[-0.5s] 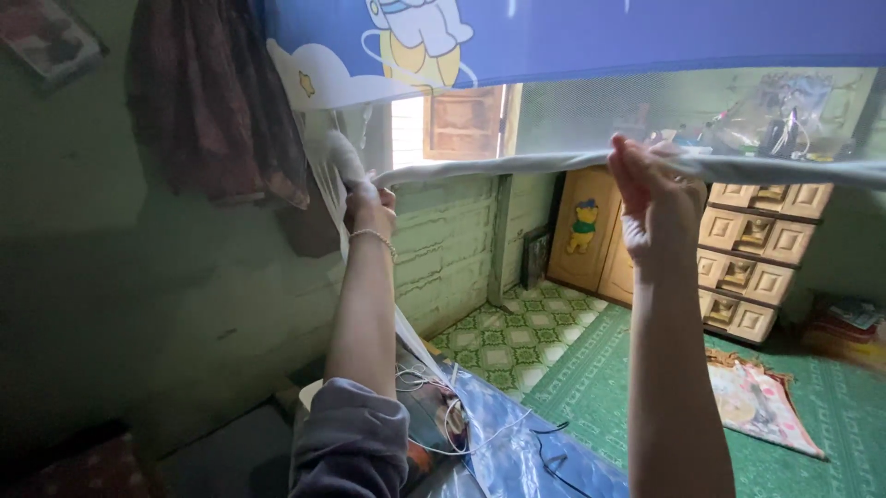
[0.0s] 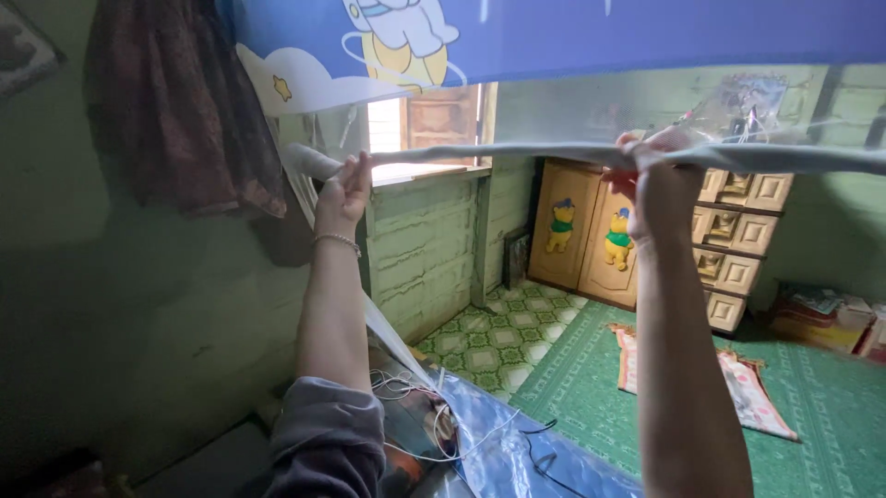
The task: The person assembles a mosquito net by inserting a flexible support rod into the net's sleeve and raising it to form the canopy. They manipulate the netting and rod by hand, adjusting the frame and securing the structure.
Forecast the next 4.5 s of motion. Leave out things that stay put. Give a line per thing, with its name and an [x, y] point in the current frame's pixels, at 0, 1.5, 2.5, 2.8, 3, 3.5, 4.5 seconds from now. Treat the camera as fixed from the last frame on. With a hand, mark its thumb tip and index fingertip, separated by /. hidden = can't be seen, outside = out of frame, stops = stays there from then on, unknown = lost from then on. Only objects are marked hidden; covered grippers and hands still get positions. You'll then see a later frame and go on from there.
mosquito net with rolled white mesh edge: [554, 151] [523, 118] [512, 172] [512, 167] [510, 171] [501, 179] [495, 213]
left hand: [348, 162]/[354, 160] [327, 146]/[326, 144] [320, 121]/[323, 131] [326, 125]/[328, 134] [322, 129]/[320, 131] [323, 140]/[329, 138] [327, 155]/[317, 144]
right hand: [633, 140]/[637, 143] [516, 97]/[510, 102] [447, 161]/[447, 157] [364, 155]/[364, 157] [349, 154]/[352, 151] [360, 150]/[360, 147] [352, 160]/[351, 140]

